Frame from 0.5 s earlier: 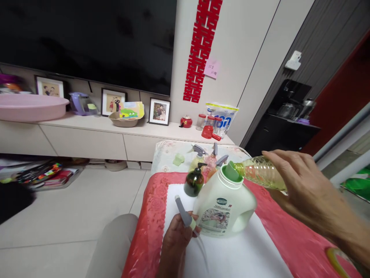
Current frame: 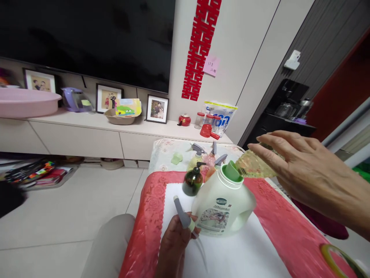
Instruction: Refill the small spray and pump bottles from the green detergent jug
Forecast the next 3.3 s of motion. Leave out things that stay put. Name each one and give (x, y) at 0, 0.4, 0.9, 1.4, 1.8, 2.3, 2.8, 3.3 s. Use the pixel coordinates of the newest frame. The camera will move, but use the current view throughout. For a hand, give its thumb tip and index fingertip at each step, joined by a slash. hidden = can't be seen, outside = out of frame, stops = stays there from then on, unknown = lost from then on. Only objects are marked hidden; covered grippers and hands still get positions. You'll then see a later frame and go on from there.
ribbed yellow-green spray bottle body: (258, 164) (263, 153) (269, 148) (301, 228) outside outside outside outside
gray trigger spray head with tube: (183, 215) (184, 215) (185, 216) (172, 213) (169, 213) (179, 224) (189, 236) (191, 238)
left hand: (190, 225)/(189, 215) (190, 227)/(190, 216) (191, 226)/(190, 217) (178, 217)/(176, 210) (177, 218)/(174, 213) (189, 235)/(186, 222) (200, 254)/(200, 236) (201, 259)/(203, 242)
right hand: (278, 162)/(252, 149) (272, 159)/(245, 150) (276, 158)/(244, 148) (293, 244)/(286, 197) outside/(251, 256) outside/(237, 252) outside/(227, 251) (250, 275)/(224, 256)

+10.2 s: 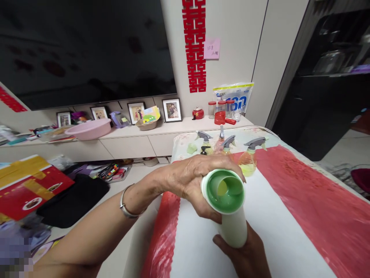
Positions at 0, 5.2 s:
left hand: (215, 228)/(242, 188) (217, 158)/(221, 154)

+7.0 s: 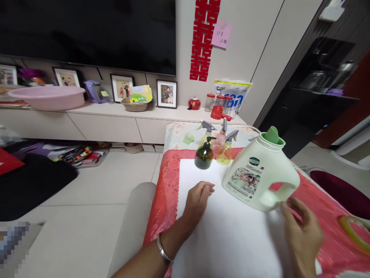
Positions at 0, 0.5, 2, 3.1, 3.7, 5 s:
round dark green bottle: (203, 157) (203, 157) (203, 157) (203, 157) (206, 152) (217, 207)
black pump head with tube: (209, 140) (209, 140) (209, 140) (209, 140) (209, 139) (227, 192)
left hand: (208, 185)/(214, 187) (203, 181)/(205, 199) (205, 185)/(205, 211) (211, 181)/(202, 163) (214, 160)/(201, 146) (229, 226)/(217, 191)
right hand: (280, 201)/(289, 197) (247, 199)/(239, 214) (228, 193)/(227, 216) (223, 193)/(216, 193) (216, 196)/(209, 195) (222, 202)/(219, 193)

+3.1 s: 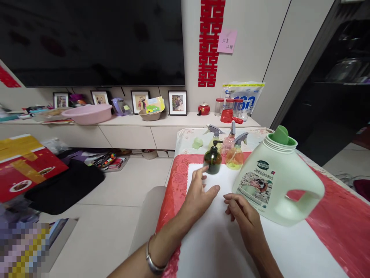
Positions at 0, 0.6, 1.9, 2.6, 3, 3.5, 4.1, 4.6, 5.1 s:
round dark green bottle: (213, 161) (214, 157) (225, 215) (224, 217) (223, 218) (223, 218) stops
black pump head with tube: (216, 144) (216, 143) (232, 197) (230, 196) (228, 196) (229, 199) (231, 201) (233, 202) (234, 199)
left hand: (217, 186)/(209, 168) (222, 165)/(208, 150) (238, 237)/(224, 197) unknown
right hand: (230, 200)/(224, 199) (223, 202)/(217, 202) (227, 209)/(225, 199) (229, 212)/(233, 184) (218, 232)/(219, 186) (217, 231)/(218, 190) (217, 231)/(217, 198) stops

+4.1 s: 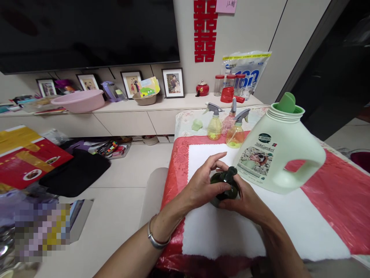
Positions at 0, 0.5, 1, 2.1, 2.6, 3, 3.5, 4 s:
round dark green bottle: (223, 190) (223, 188) (224, 188) (222, 189) (222, 190) (222, 190) (224, 187) (213, 158)
black pump head with tube: (231, 174) (232, 174) (233, 172) (186, 123) (194, 140) (196, 143) stops
left hand: (231, 188)/(227, 153) (229, 186)/(231, 159) (233, 190)/(232, 160) (196, 125)/(191, 124) (197, 135)/(196, 136) (200, 135)/(197, 137) (233, 213)/(230, 167) (222, 170)/(209, 146)
right hand: (218, 200)/(217, 173) (218, 201)/(217, 171) (218, 201)/(217, 173) (218, 201)/(221, 165) (219, 200)/(220, 166) (218, 200)/(220, 166) (221, 198)/(223, 168) (308, 186)/(320, 176)

